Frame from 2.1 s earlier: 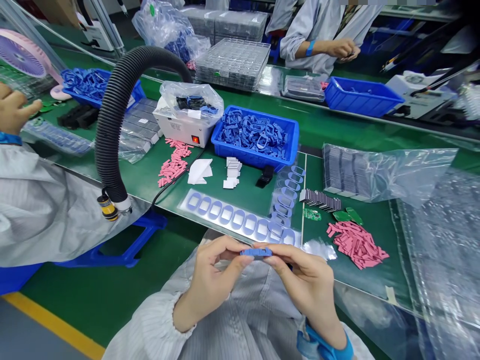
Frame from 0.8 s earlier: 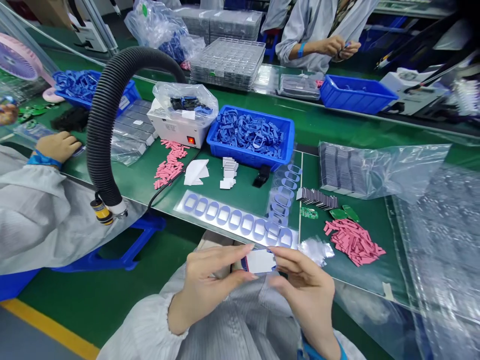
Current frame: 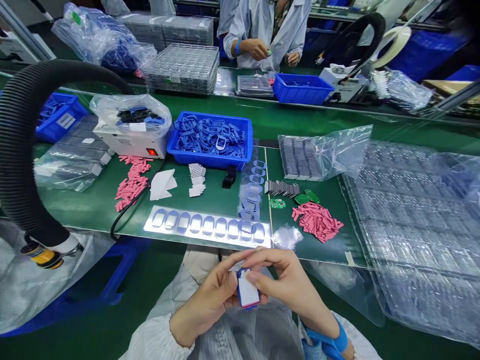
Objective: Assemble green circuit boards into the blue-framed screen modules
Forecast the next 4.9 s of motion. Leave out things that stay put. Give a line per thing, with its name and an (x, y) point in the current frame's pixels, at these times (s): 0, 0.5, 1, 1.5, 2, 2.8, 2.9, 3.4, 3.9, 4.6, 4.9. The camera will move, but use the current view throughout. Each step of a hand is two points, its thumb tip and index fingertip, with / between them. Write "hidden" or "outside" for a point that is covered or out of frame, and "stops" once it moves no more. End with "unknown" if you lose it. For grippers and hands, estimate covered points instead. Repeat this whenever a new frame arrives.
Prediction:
blue-framed screen module with white back: (248, 288) (237, 286) (232, 288) (237, 272) (232, 270) (224, 266) (224, 266) (234, 257) (243, 257) stops
green circuit board: (301, 199) (301, 199) (313, 192) (256, 254) (252, 246) (237, 266) (236, 267) (239, 262) (245, 265) (245, 266) (247, 268)
left hand: (240, 275)/(255, 250) (229, 272)/(242, 265) (223, 275)/(236, 268) (228, 266)/(242, 254) (221, 263)/(236, 249) (228, 277)/(228, 251) (229, 276)/(228, 250) (242, 274)/(231, 251) (238, 262)/(240, 251) (234, 264)/(242, 250) (237, 267)/(243, 250)
right hand: (245, 272)/(241, 269) (303, 205)/(303, 200) (318, 197)/(311, 195) (258, 261)/(258, 246) (258, 258)/(251, 237) (241, 278)/(236, 256) (242, 280)/(236, 258) (253, 271)/(242, 256) (247, 263)/(247, 257) (247, 259)/(246, 257) (251, 262)/(248, 254)

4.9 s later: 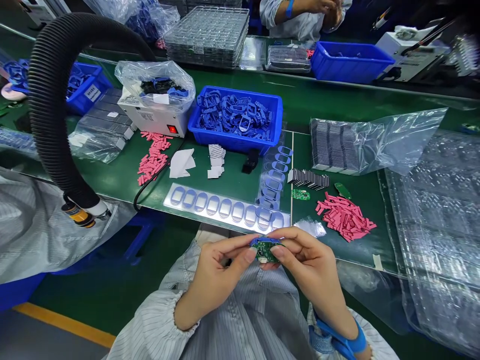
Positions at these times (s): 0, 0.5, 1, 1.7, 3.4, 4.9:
left hand: (257, 250)/(265, 235) (254, 247)/(262, 236) (265, 266)/(265, 236) (265, 267)/(266, 237) (247, 260)/(256, 252) unknown
right hand: (273, 248)/(270, 240) (271, 256)/(264, 239) (271, 269)/(276, 241) (277, 264)/(281, 238) (275, 181)/(275, 182) (257, 237)/(253, 243)

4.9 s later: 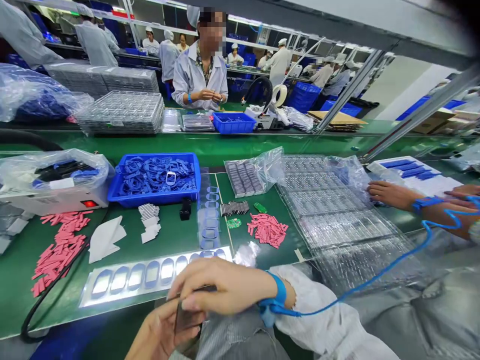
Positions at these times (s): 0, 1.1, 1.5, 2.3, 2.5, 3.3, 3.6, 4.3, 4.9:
dark glass screen panel: (187, 311) (202, 313) (217, 314) (190, 305) (192, 307) (202, 334) (205, 332) (213, 327) (256, 261)
right hand: (181, 304)/(182, 312) (212, 294)/(209, 304) (225, 300)/(223, 312) (248, 271)/(238, 260) (233, 294)/(225, 271) (220, 309)/(219, 319) (216, 306)/(212, 317) (221, 304)/(218, 315) (247, 258)/(248, 253)

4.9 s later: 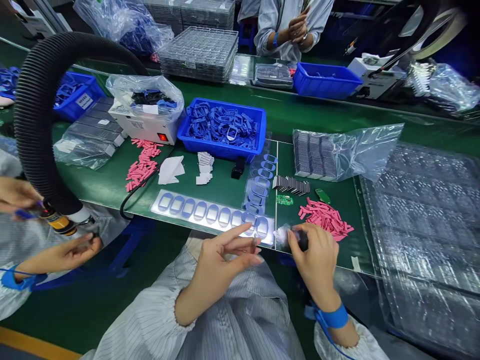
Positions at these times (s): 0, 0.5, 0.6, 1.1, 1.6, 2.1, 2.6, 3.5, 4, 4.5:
dark glass screen panel: (301, 240) (266, 254) (260, 249) (280, 222) (276, 218) (279, 223) (294, 235) (248, 268) (245, 259) (220, 250)
blue plastic frame: hidden hidden hidden hidden hidden (237, 153) (234, 219) (245, 268) (245, 259) (220, 250)
left hand: (262, 256)/(254, 222) (266, 261)/(238, 196) (262, 261)/(243, 198) (235, 171)/(233, 151) (241, 127)/(236, 119) (240, 134)/(258, 142) (228, 202)/(240, 200) (251, 291)/(231, 242) (246, 279)/(241, 241) (212, 249)/(218, 234)
right hand: (291, 232)/(293, 229) (274, 253)/(270, 231) (264, 259)/(261, 236) (275, 224)/(274, 218) (274, 221)/(272, 215) (275, 222)/(274, 217) (284, 228)/(285, 220) (257, 281)/(256, 249) (251, 270)/(251, 249) (302, 190)/(310, 176)

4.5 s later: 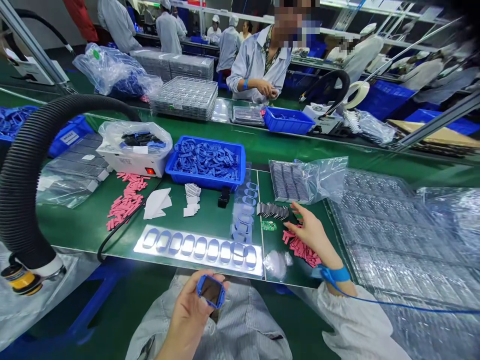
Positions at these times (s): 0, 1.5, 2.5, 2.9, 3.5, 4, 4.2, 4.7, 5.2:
dark glass screen panel: (211, 291) (244, 333) (211, 314) (144, 344) outside (65, 325) (28, 354) (102, 294) (173, 313)
blue plastic frame: (211, 291) (244, 333) (211, 315) (144, 346) outside (65, 326) (28, 355) (102, 294) (173, 314)
white backlight panel: hidden (248, 300) (226, 293) (172, 308) (74, 303) (82, 289) (66, 305) (124, 301) (223, 287)
left hand: (203, 292)/(209, 272) (238, 340)/(255, 319) (201, 304)/(222, 297) (120, 357)/(157, 323) outside/(21, 356) (68, 320)/(68, 319) (36, 344)/(36, 338) (99, 292)/(105, 279) (158, 316)/(176, 285)
right hand: (283, 217)/(288, 202) (248, 306)/(233, 295) (268, 297)/(261, 289) (183, 297)/(168, 303) (73, 299)/(67, 304) (83, 287)/(77, 288) (65, 304)/(59, 306) (121, 310)/(122, 294) (234, 281)/(215, 284)

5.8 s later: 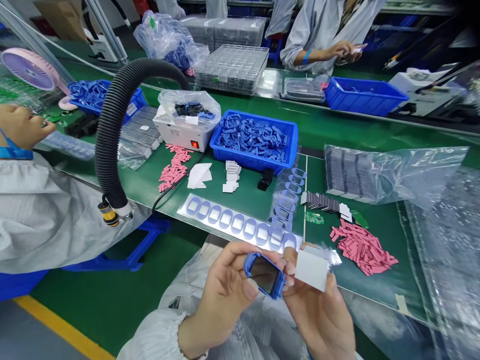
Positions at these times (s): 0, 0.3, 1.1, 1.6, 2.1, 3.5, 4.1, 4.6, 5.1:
blue plastic frame: (264, 275) (264, 276) (266, 272) (269, 276) (267, 275) (285, 274) (285, 271) (279, 273) (269, 278)
white backlight panel: (312, 269) (303, 285) (267, 271) (268, 275) (266, 273) (284, 272) (285, 270) (278, 272) (266, 276)
pink connector strip: hidden hidden hidden hidden hidden (294, 289) (300, 280) (294, 280) (279, 276)
left hand: (256, 281)/(260, 253) (261, 290)/(260, 256) (264, 284)/(260, 258) (261, 275)/(263, 259) (258, 268)/(262, 256) (275, 265)/(282, 255) (278, 274)/(275, 253) (274, 278)/(268, 256) (275, 304)/(285, 284)
right hand: (328, 270)/(299, 260) (303, 299)/(317, 287) (290, 305)/(277, 274) (323, 262)/(320, 249) (335, 230)/(336, 233) (308, 284)/(296, 282) (289, 291)/(298, 262) (286, 292)/(293, 263) (273, 286)/(279, 272)

